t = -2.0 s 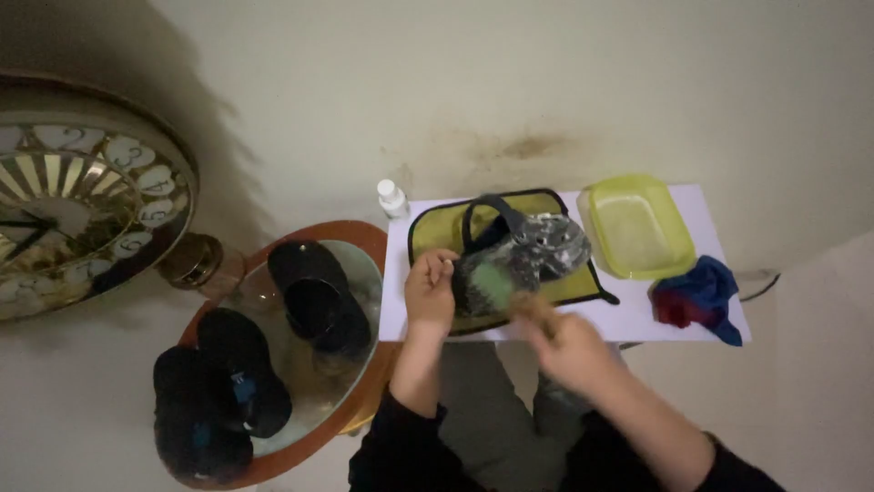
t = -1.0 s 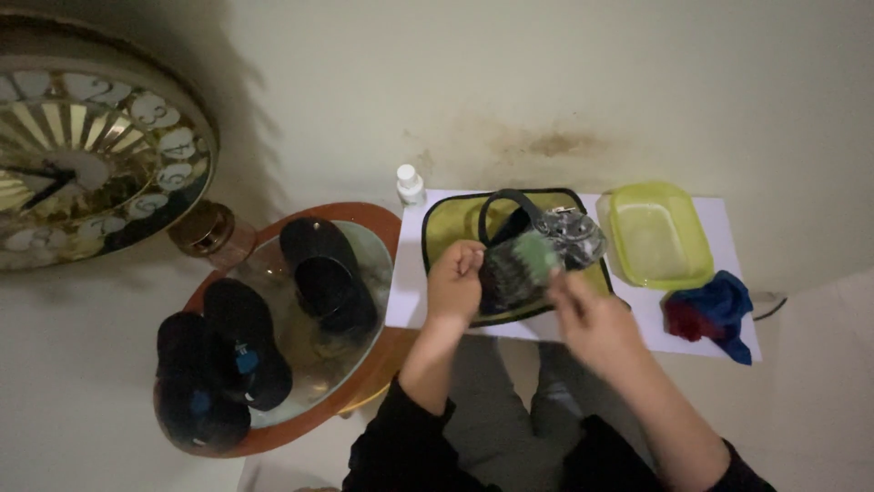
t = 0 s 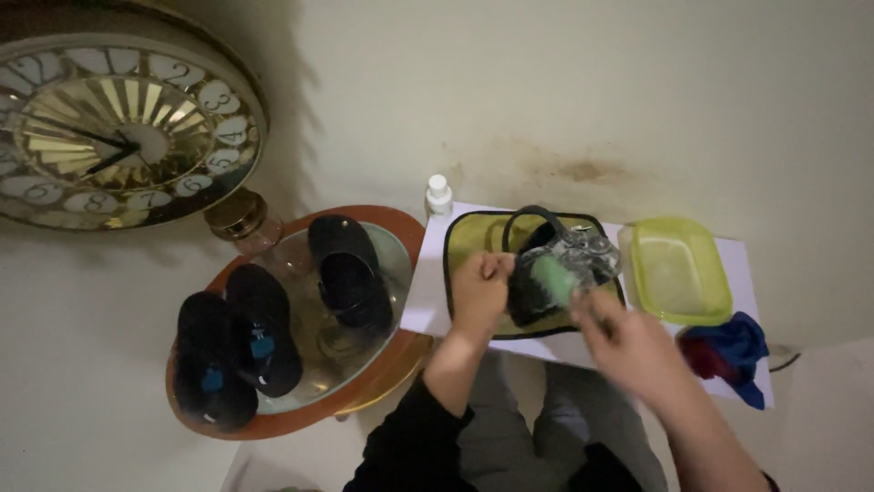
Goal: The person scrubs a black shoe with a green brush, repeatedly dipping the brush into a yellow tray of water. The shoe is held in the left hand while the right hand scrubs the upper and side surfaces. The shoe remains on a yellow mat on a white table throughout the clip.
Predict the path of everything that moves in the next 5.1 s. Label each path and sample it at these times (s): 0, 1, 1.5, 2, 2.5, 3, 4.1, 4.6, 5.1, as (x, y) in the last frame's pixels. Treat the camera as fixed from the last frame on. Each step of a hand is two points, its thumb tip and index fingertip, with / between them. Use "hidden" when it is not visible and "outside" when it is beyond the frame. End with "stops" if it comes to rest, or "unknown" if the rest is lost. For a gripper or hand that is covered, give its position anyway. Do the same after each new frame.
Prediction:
black clog with charms: (560, 271) (561, 274) (562, 281) stops
green scrub brush: (565, 288) (562, 309) (596, 276) (571, 313) (566, 300) (544, 318) (545, 323) (602, 289) (530, 321)
left hand: (513, 265)/(495, 278) (503, 268)/(474, 282) (509, 275)/(480, 292) (495, 286)/(481, 300) (498, 290)/(483, 307) (501, 291)/(484, 303) (484, 296)/(472, 301) (491, 290)/(483, 295) (484, 294)/(476, 295)
right hand: (572, 326)/(575, 319) (580, 345)/(570, 321) (601, 304)/(594, 299) (576, 350)/(580, 355) (564, 328)/(557, 335) (554, 351)/(554, 345) (551, 358)/(565, 375) (603, 314)/(601, 310) (534, 356)/(538, 350)

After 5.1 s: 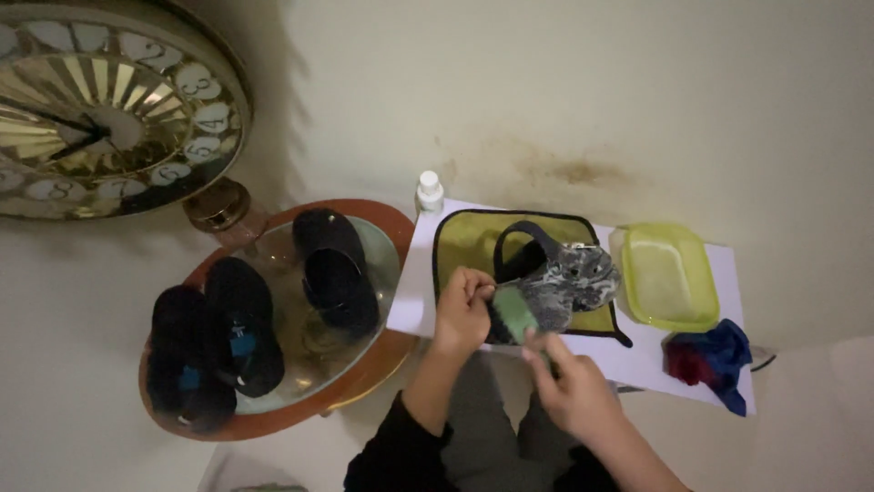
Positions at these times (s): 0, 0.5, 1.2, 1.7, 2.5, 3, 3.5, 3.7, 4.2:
green scrub brush: (523, 324) (565, 292) (571, 303) (563, 326) (590, 293) (529, 321) (577, 311) (587, 305) (562, 287)
left hand: (476, 295)/(468, 296) (488, 294)/(481, 300) (487, 290)/(485, 299) (482, 288)/(485, 290) (483, 290)/(479, 300) (478, 299)/(485, 291) (498, 286)/(492, 292) (502, 286)/(493, 294) (487, 281)/(484, 286)
right hand: (526, 360)/(530, 354) (568, 323)/(564, 314) (574, 327)/(573, 337) (567, 357)/(567, 366) (596, 334)/(596, 310) (538, 377)/(529, 343) (592, 335)/(596, 339) (600, 328)/(603, 341) (565, 305)/(568, 329)

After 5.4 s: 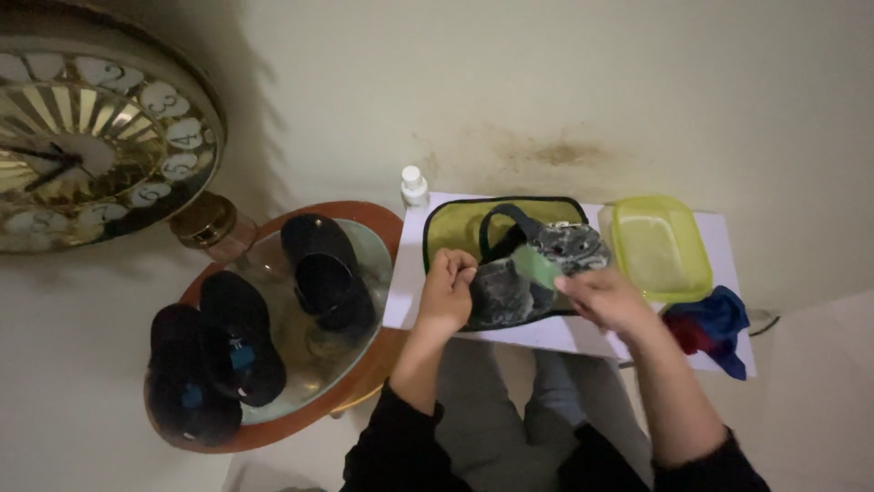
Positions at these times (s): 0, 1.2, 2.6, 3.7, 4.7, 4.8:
black clog with charms: (535, 272) (534, 271) (525, 260) (532, 251) (537, 251) (539, 245)
green scrub brush: (548, 273) (534, 298) (511, 300) (548, 272) (539, 281) (508, 316)
left hand: (469, 267)/(456, 271) (459, 265)/(444, 266) (464, 284)/(456, 281) (488, 283)/(480, 275) (478, 294)/(471, 263) (476, 293)/(460, 265)
right hand: (559, 281)/(573, 307) (551, 305)/(567, 327) (523, 310)/(532, 331) (558, 284)/(565, 306) (541, 292)/(551, 309) (512, 324)/(522, 345)

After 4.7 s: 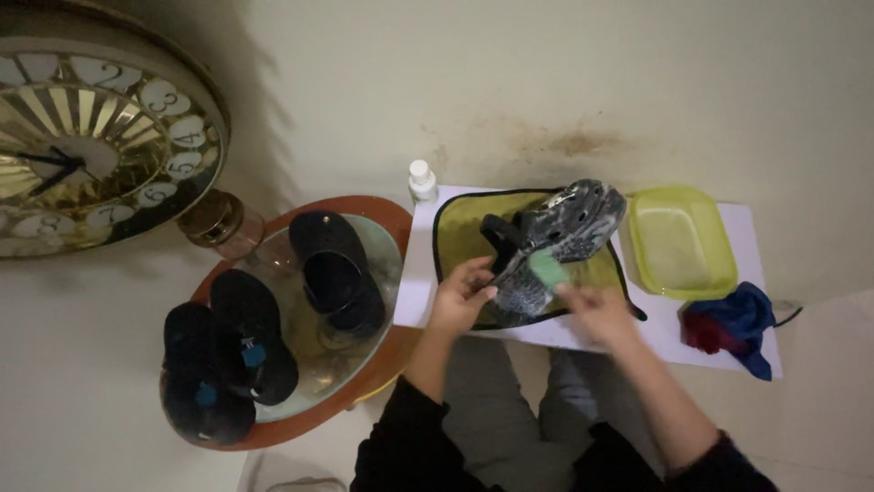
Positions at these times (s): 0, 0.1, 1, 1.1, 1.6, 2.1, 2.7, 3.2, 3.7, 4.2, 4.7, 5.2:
green scrub brush: (556, 277) (524, 313) (526, 272) (522, 301) (542, 266) (551, 287) (568, 271) (605, 260) (563, 291) (630, 239) (618, 242) (595, 265)
left hand: (493, 291)/(485, 260) (491, 290)/(475, 261) (492, 284)/(469, 253) (486, 276)/(467, 252) (489, 273)/(475, 252) (508, 270)/(496, 259) (513, 272)/(507, 266) (487, 256)/(487, 255) (508, 262)/(499, 255) (508, 264)/(499, 256) (508, 264)/(499, 256) (502, 270)/(496, 263)
right hand: (558, 289)/(568, 305) (529, 321)/(538, 342) (524, 287)/(545, 315) (527, 306)/(544, 315) (543, 279)/(562, 304) (553, 297)/(562, 321) (572, 290)/(573, 308) (609, 276)/(609, 296) (573, 303)/(575, 318) (640, 252)/(640, 273) (622, 252)/(625, 267) (604, 274)/(613, 294)

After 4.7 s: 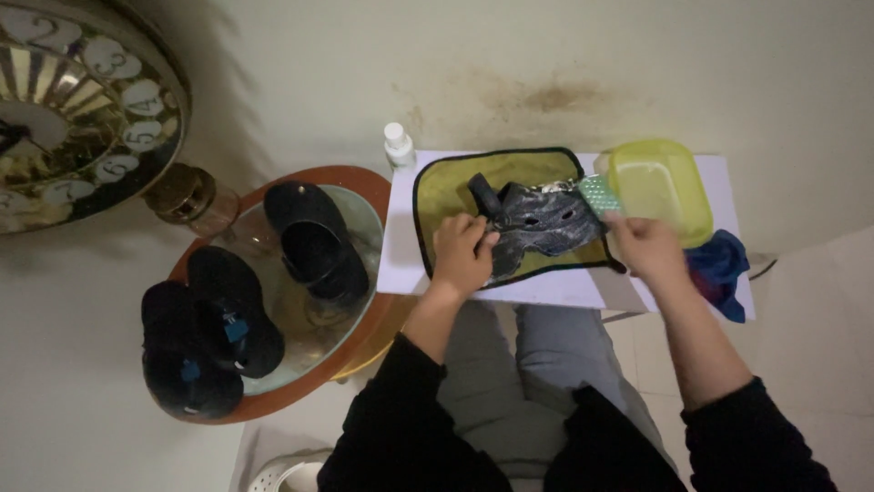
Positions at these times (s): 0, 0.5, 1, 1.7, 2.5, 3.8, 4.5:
green scrub brush: (606, 206) (584, 231) (591, 209) (571, 224) (562, 257) (525, 248) (523, 232)
right hand: (610, 215)/(613, 232) (593, 240)/(602, 259) (590, 222)/(595, 250) (576, 239)/(586, 246) (573, 269)/(573, 283) (530, 259)/(536, 287) (519, 252)/(529, 270)

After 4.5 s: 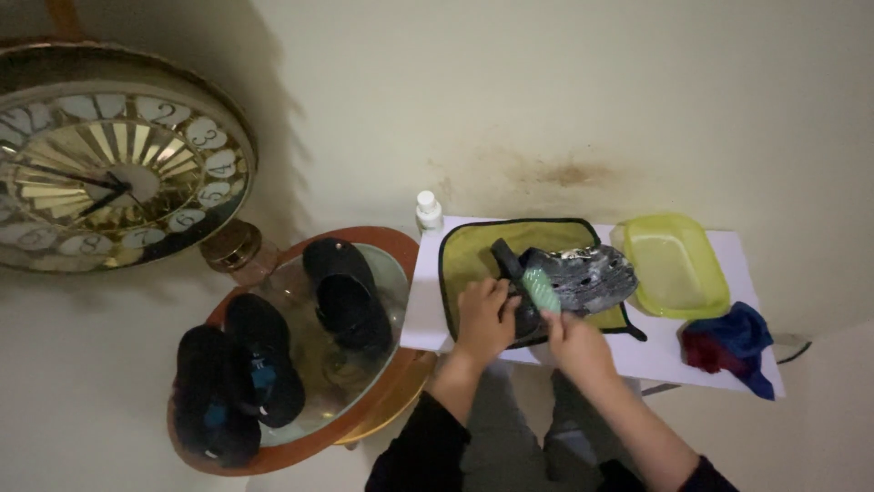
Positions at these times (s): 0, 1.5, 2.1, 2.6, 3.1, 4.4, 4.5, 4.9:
black clog with charms: (561, 286) (563, 291) (554, 290) (558, 290) (552, 291) (521, 306) stops
green scrub brush: (546, 299) (587, 328) (633, 295) (581, 326) (633, 289) (673, 283) (669, 282) (680, 286)
left hand: (516, 298)/(510, 288) (518, 306)/(509, 296) (512, 305)/(501, 294) (513, 303)/(503, 293) (513, 305)/(501, 293) (518, 321)/(510, 314) (521, 321)/(508, 312) (554, 301)/(518, 296)
right hand: (543, 319)/(553, 337) (585, 348)/(597, 360) (631, 310)/(624, 329) (576, 347)/(593, 363) (632, 305)/(631, 325) (674, 297)/(688, 295) (668, 299)/(684, 291) (681, 297)/(696, 294)

